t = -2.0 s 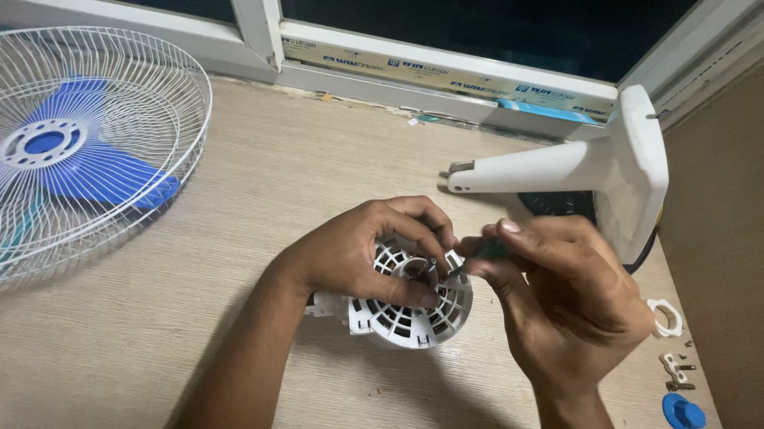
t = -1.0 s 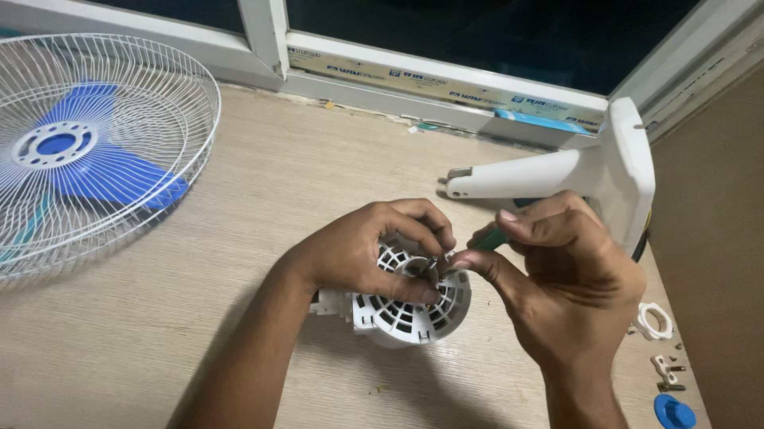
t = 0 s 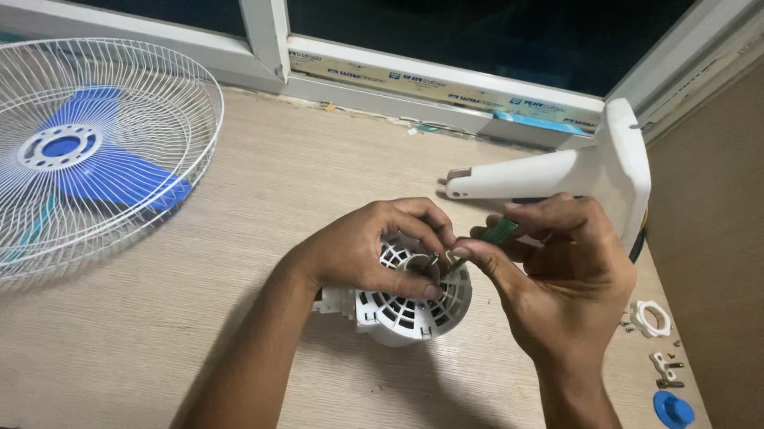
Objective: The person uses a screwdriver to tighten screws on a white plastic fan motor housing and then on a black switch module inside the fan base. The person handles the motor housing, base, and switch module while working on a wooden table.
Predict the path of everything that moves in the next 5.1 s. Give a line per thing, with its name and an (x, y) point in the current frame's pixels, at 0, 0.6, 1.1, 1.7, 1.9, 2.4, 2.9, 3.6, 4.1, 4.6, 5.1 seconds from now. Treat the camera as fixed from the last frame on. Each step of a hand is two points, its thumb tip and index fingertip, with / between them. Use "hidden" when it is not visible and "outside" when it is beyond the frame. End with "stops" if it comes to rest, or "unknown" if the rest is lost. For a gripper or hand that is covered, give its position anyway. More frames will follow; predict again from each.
green-handled screwdriver: (487, 241) (483, 249) (485, 239) (468, 252) (487, 249) (481, 248) (492, 247) (471, 257) (480, 252) (477, 244) (483, 240)
right hand: (470, 240)/(508, 213) (476, 257)/(503, 226) (478, 245)/(501, 237) (472, 270)/(482, 241) (465, 255)/(500, 235) (475, 259)/(494, 237) (483, 255)/(519, 238) (476, 274)/(499, 269) (489, 245)/(514, 261) (468, 251)/(477, 211) (466, 249)/(486, 201)

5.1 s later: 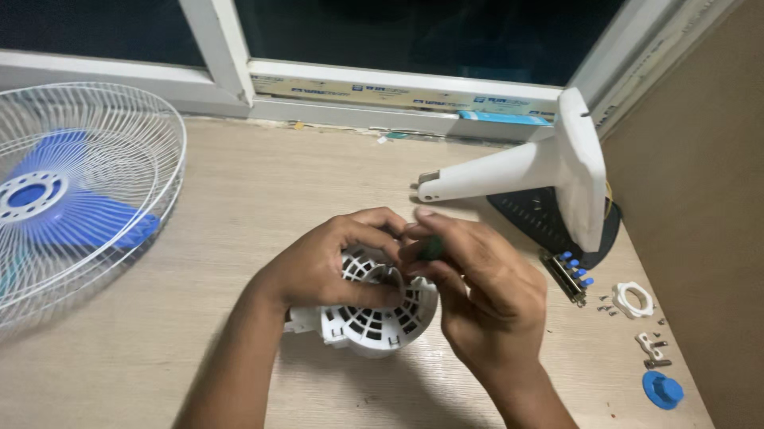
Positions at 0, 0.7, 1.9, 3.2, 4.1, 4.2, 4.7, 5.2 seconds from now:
white fan motor housing: (376, 307) (382, 313) (461, 270) (453, 275) (445, 270) (447, 269) (455, 277) (460, 302)
green-handled screwdriver: (427, 250) (426, 259) (545, 231) (585, 238) (489, 234) (491, 237) (498, 261) (493, 269)
left hand: (390, 312)/(402, 280) (405, 300)/(419, 277) (488, 271)/(507, 230) (491, 271)/(502, 236) (456, 256)/(469, 249) (458, 253)/(473, 246) (453, 291)/(478, 274) (458, 321)/(494, 284)
right hand: (416, 260)/(421, 212) (430, 267)/(424, 229) (541, 241)/(553, 209) (572, 240)/(637, 204) (479, 243)/(482, 224) (474, 248)/(480, 226) (456, 268)/(469, 236) (453, 280)/(468, 251)

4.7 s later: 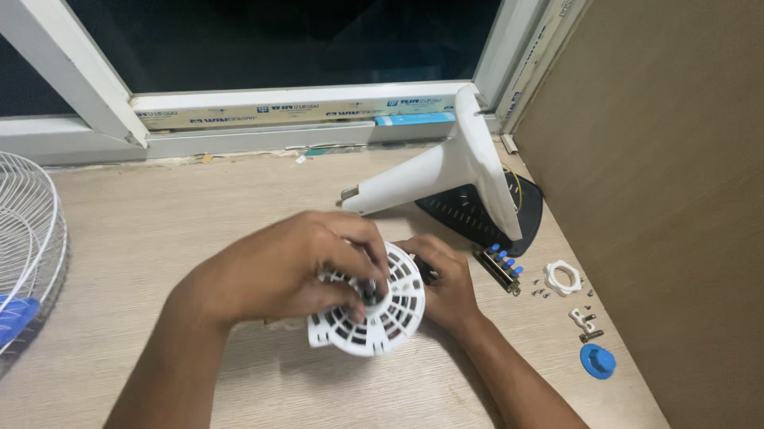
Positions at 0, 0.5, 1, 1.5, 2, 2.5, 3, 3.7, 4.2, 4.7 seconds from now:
white fan motor housing: (368, 304) (376, 330) (380, 348) (350, 306) (343, 293) (345, 293) (348, 298) (352, 286) (290, 272) (157, 197)
green-handled screwdriver: (425, 268) (421, 277) (422, 280) (417, 276) (416, 268) (414, 267) (413, 267) (401, 249) (397, 248) (394, 245)
left hand: (369, 319)/(390, 296) (376, 351)/(408, 303) (384, 366)/(420, 320) (349, 309)/(377, 270) (338, 300)/(366, 247) (336, 294)/(369, 230) (353, 282)/(374, 266) (372, 358)/(387, 200) (332, 306)/(267, 231) (189, 191)/(108, 149)
right hand: (386, 283)/(393, 248) (385, 296)/(394, 264) (388, 293)/(393, 263) (386, 280)/(387, 254) (397, 266)/(389, 247) (392, 266)/(385, 248) (386, 274)/(382, 253) (394, 258)/(395, 237) (387, 256)/(392, 242) (384, 253)/(389, 241)

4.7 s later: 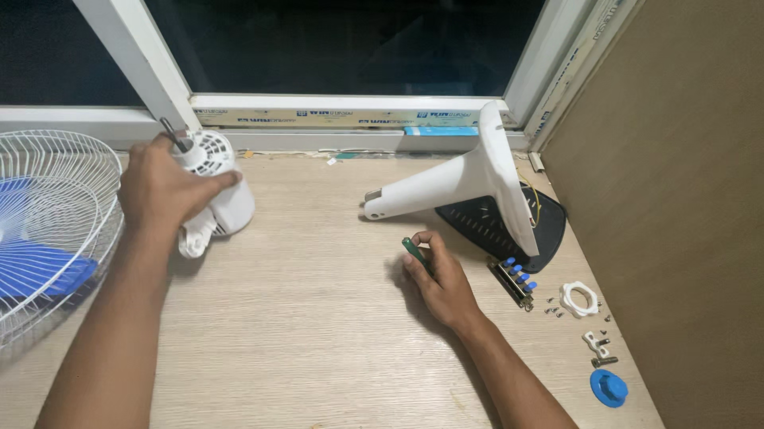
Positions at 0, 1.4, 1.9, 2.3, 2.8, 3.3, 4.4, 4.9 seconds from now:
green-handled screwdriver: (415, 251) (476, 248) (386, 309) (461, 270) (451, 264) (544, 258) (501, 261) (449, 291)
white fan base with neck: (480, 175) (451, 173) (389, 221) (359, 235) (360, 238) (362, 236) (371, 252) (371, 252)
black switch module with blue buttons: (512, 282) (512, 282) (512, 282) (512, 282) (512, 282) (512, 282) (460, 278) (422, 352)
left hand: (238, 186)/(179, 145) (369, 212)/(353, 167) (338, 260)/(352, 231) (307, 236)/(314, 219) (327, 268)/(335, 240) (322, 263)/(334, 240) (332, 263)/(312, 262) (428, 323)/(434, 305)
right hand: (406, 258)/(411, 247) (462, 248)/(462, 227) (396, 317)/(360, 259) (438, 253)/(433, 244) (442, 262)/(441, 239) (516, 246)/(537, 246) (482, 260)/(480, 241) (425, 309)/(419, 268)

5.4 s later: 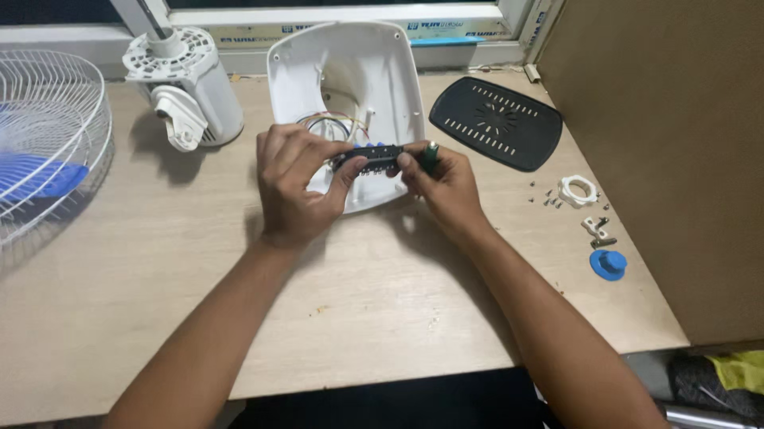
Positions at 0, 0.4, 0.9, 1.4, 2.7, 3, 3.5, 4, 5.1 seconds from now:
green-handled screwdriver: (429, 157) (453, 152) (442, 156) (439, 161) (418, 154) (417, 158) (406, 166) (408, 168) (404, 175)
black switch module with blue buttons: (372, 160) (384, 153) (372, 164) (371, 170) (357, 158) (356, 155) (355, 155) stops
left hand: (365, 161)/(350, 150) (357, 163)/(311, 99) (347, 171)/(313, 99) (335, 137)/(298, 118) (357, 167)/(312, 112) (355, 164)/(310, 112) (357, 162)/(306, 107) (359, 162)/(298, 102) (361, 167)/(303, 103)
right hand: (399, 157)/(391, 157) (422, 147)/(418, 140) (411, 156)/(407, 155) (408, 161)/(403, 159) (395, 155)/(392, 153) (396, 158)/(401, 146) (393, 163)/(390, 132) (396, 166)/(392, 141) (386, 178)/(376, 162)

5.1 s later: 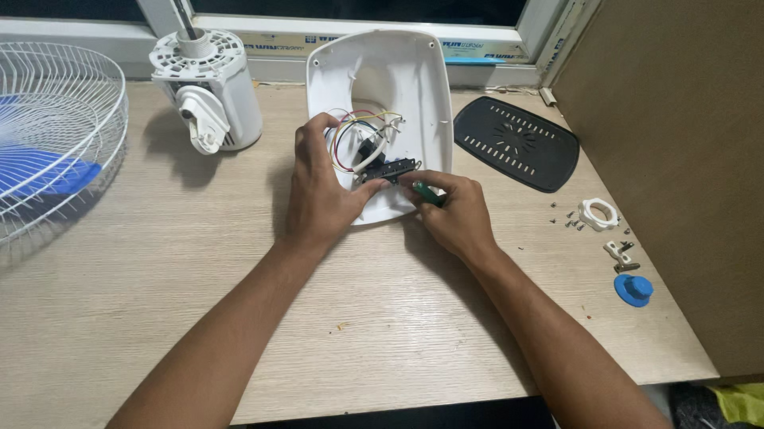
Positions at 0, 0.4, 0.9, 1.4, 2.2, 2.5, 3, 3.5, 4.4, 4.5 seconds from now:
green-handled screwdriver: (427, 193) (429, 190) (431, 190) (459, 171) (456, 179) stops
right hand: (410, 196)/(400, 179) (409, 191)/(401, 175) (412, 188)/(407, 171) (429, 173)/(448, 150) (423, 181)/(429, 164) (424, 180)/(430, 162) (423, 179)/(431, 163) (410, 191)/(432, 161) stops

